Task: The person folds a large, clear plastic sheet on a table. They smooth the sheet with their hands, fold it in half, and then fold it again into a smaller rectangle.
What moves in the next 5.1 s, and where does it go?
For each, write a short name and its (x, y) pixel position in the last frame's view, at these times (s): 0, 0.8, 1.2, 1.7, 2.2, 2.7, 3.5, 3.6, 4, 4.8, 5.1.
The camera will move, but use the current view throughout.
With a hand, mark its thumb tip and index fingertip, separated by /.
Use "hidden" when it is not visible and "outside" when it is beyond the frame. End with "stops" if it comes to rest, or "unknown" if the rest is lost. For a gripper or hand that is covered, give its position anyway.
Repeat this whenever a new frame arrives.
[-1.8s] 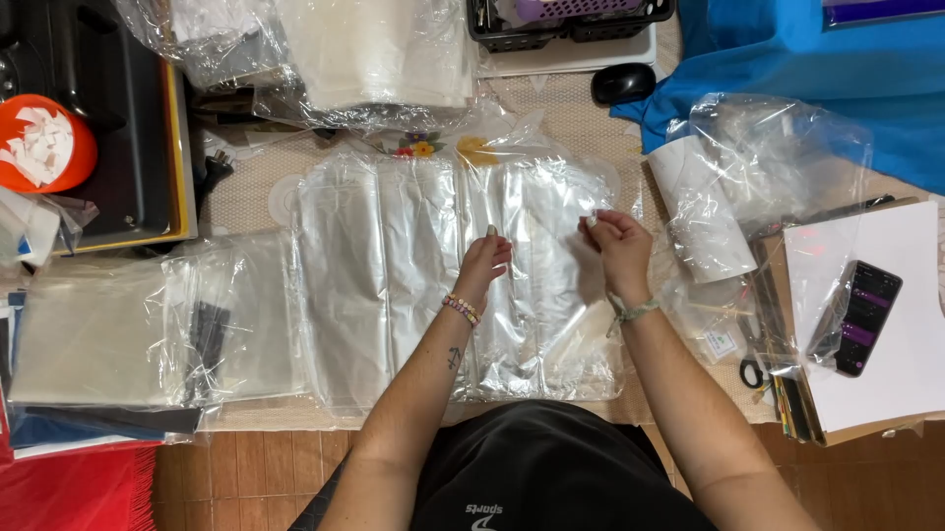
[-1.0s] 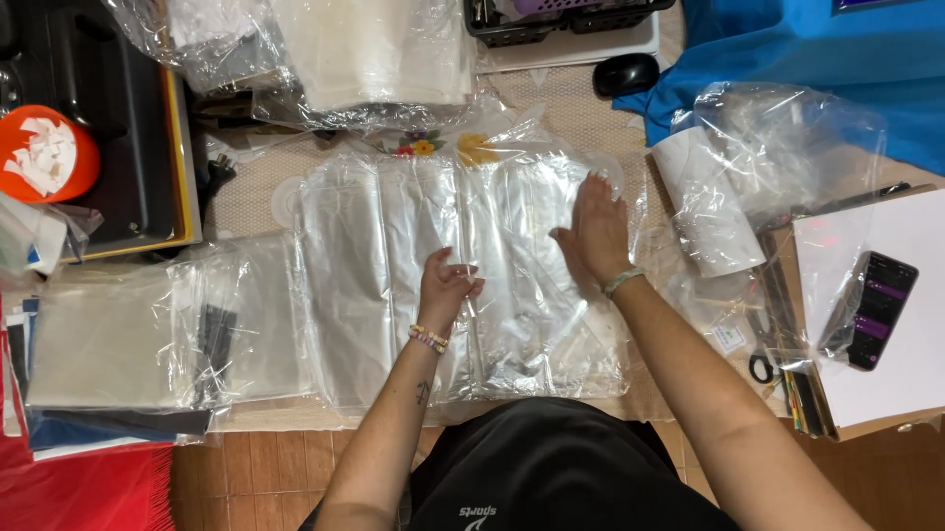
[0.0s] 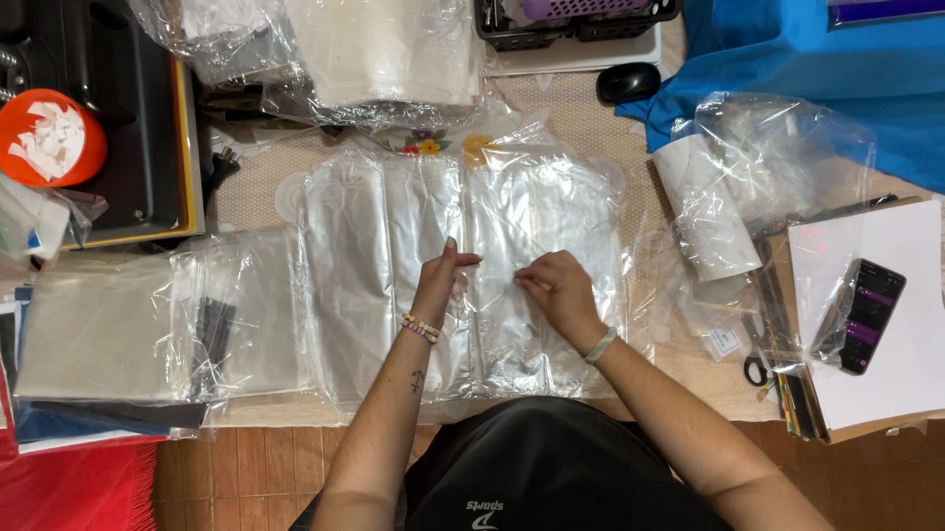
left hand: (451, 238)/(478, 256) (446, 274)/(435, 251) (452, 279)/(451, 257) (475, 263)/(480, 248) (501, 250)/(503, 238) (459, 265)/(445, 243) (443, 269)/(439, 249) (438, 270)/(440, 258) (436, 290)/(443, 270) (440, 270)/(431, 255) (509, 217)/(507, 226)
right hand: (522, 282)/(517, 277) (566, 231)/(594, 196) (576, 220)/(619, 190) (564, 231)/(566, 219) (598, 227)/(582, 226) (529, 258)/(546, 214) (564, 207)/(573, 150) (574, 201)/(568, 164) (599, 178)/(598, 159) (588, 202)/(600, 174) (538, 265)/(528, 267)

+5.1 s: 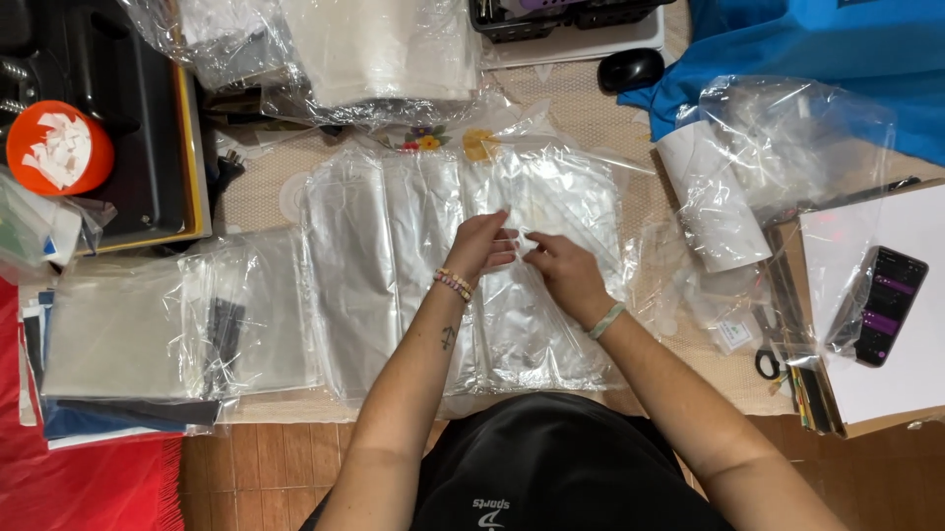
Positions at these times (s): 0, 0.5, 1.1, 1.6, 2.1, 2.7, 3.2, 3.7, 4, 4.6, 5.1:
left hand: (506, 209)/(506, 219) (442, 261)/(443, 249) (453, 246)/(463, 235) (533, 288)/(518, 251) (533, 290)/(531, 253) (514, 250)/(514, 247) (522, 267)/(522, 255) (450, 273)/(440, 264) (487, 274)/(462, 257) (498, 264)/(499, 254) (416, 253)/(413, 252)
right hand: (537, 258)/(528, 260) (548, 246)/(601, 191) (537, 245)/(541, 218) (559, 232)/(597, 188) (608, 182)/(611, 172) (524, 266)/(531, 253) (540, 255)/(541, 254) (607, 220)/(602, 219) (559, 256)/(550, 235) (534, 276)/(537, 246) (563, 235)/(569, 202)

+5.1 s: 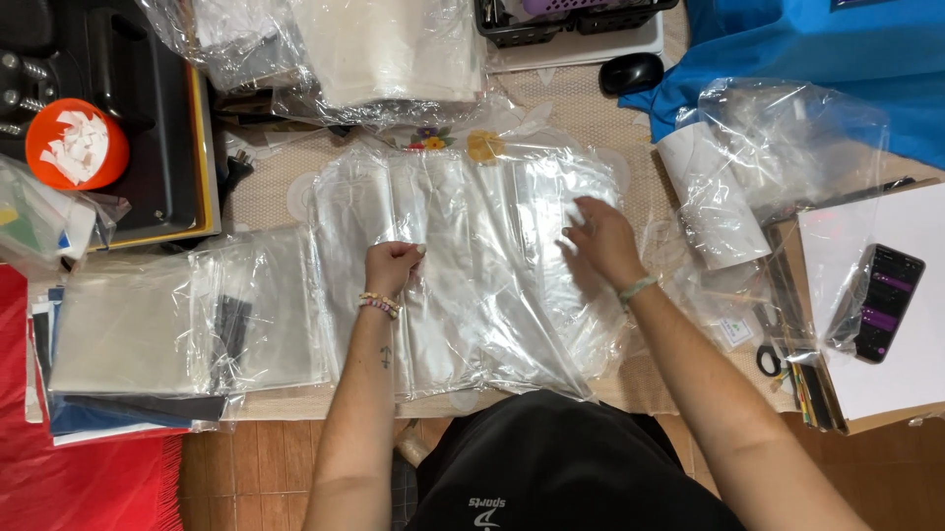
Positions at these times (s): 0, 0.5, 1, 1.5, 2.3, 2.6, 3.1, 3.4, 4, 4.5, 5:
left hand: (421, 250)/(418, 249) (466, 273)/(455, 266) (449, 305)/(412, 302) (417, 320)/(403, 330) (452, 304)/(452, 299) (576, 349)/(580, 310) (522, 293)/(473, 264) (602, 311)/(580, 246) (568, 320)/(566, 273) (466, 215)/(504, 223) (550, 285)/(542, 215)
right hand: (566, 232)/(572, 200) (554, 246)/(546, 251) (574, 251)/(535, 265) (497, 311)/(498, 281) (549, 258)/(533, 256) (611, 218)/(567, 230) (619, 213)/(584, 222) (635, 206)/(593, 220) (585, 226)/(584, 199) (558, 247)/(573, 214) (585, 206)/(575, 190)

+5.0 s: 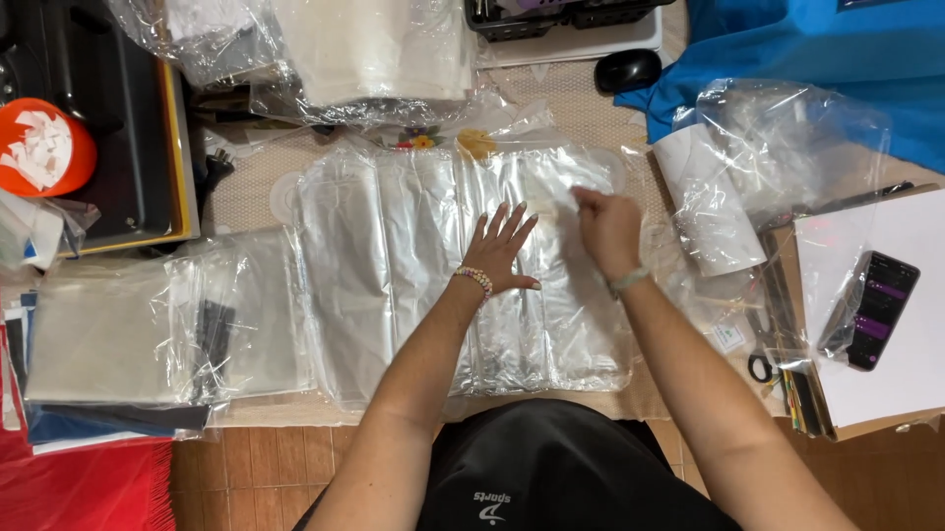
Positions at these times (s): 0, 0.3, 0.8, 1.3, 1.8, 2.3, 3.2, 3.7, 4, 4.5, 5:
left hand: (544, 290)/(536, 218) (501, 239)/(508, 223) (496, 247)/(496, 222) (479, 263)/(484, 239) (474, 267)/(477, 241) (472, 266)/(476, 241) (462, 271)/(464, 245) (455, 274)/(459, 247) (458, 258)/(453, 218) (481, 216)/(482, 178) (495, 189)/(507, 147)
right hand: (580, 210)/(571, 193) (538, 269)/(526, 257) (566, 229)/(597, 191) (561, 193)/(576, 142) (579, 162)/(587, 159) (624, 161)/(625, 151) (547, 183)/(589, 159) (580, 169)/(576, 168) (578, 157)/(581, 141) (575, 222)/(565, 199) (561, 244)/(579, 179)

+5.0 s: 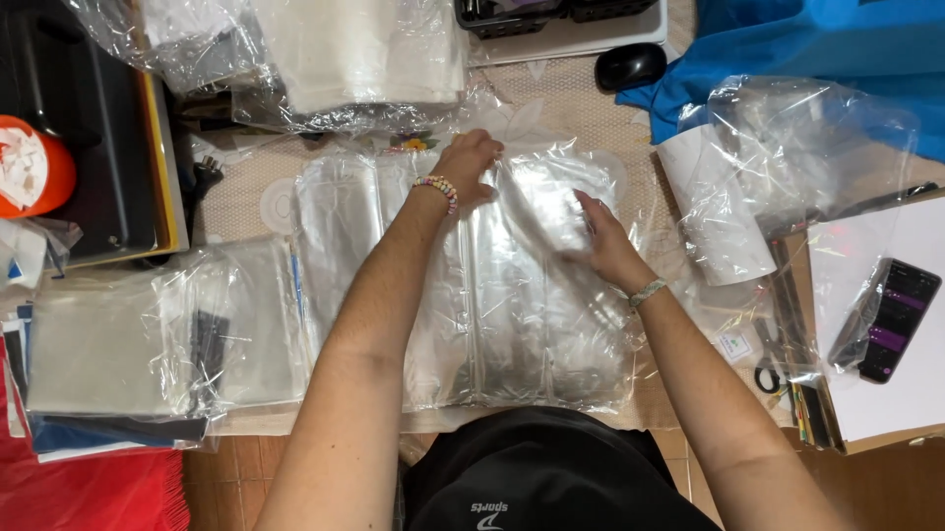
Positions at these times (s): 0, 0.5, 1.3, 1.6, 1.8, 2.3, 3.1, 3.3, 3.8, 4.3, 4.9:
large transparent plastic wrapper: hidden hidden hidden hidden hidden hidden hidden hidden (644, 301) (638, 307) (589, 331)
left hand: (490, 196)/(502, 152) (505, 199)/(502, 175) (438, 194)/(446, 177) (456, 202)/(461, 183) (480, 189)/(484, 185) (467, 201)/(460, 202) (447, 289)/(421, 243) (449, 293)/(414, 241) (446, 294)/(447, 272) stops
right hand: (557, 259)/(576, 189) (579, 240)/(573, 203) (605, 289)/(602, 272) (612, 302)/(634, 254) (601, 238)/(640, 204) (572, 245)/(566, 231) (559, 240)/(580, 200) (573, 232)/(582, 195) (627, 223)/(642, 218) (632, 240)/(657, 215) (580, 276)/(579, 263)

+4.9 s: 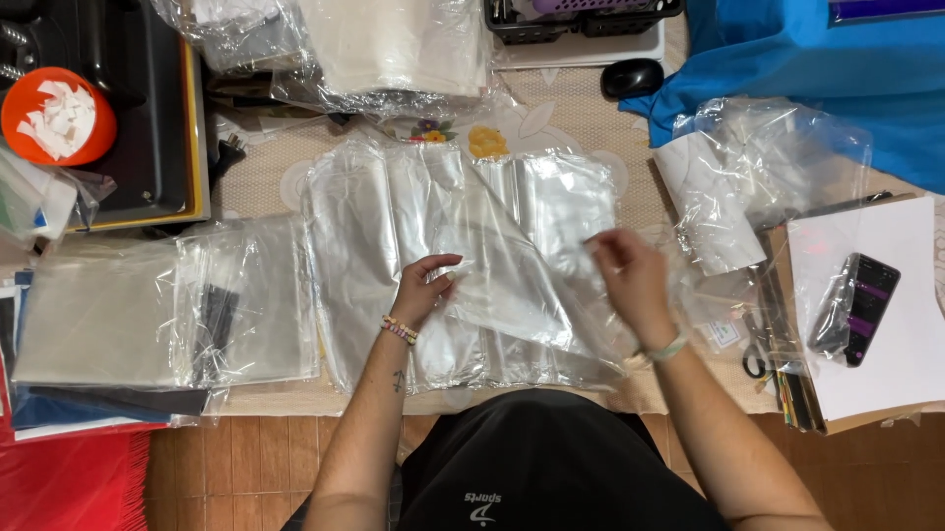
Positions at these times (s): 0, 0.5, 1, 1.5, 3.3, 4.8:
large transparent plastic wrapper: (598, 302) (535, 303) (536, 287) (583, 287) (756, 247) hidden
left hand: (453, 275)/(457, 257) (455, 263)/(457, 258) (476, 252)/(477, 254) (525, 199)/(530, 204) (492, 215)/(499, 196) (470, 272)/(460, 242)
right hand: (591, 251)/(590, 239) (477, 332)/(476, 327) (507, 297)/(505, 292) (594, 282)/(592, 241) (920, 195)/(910, 182) unknown

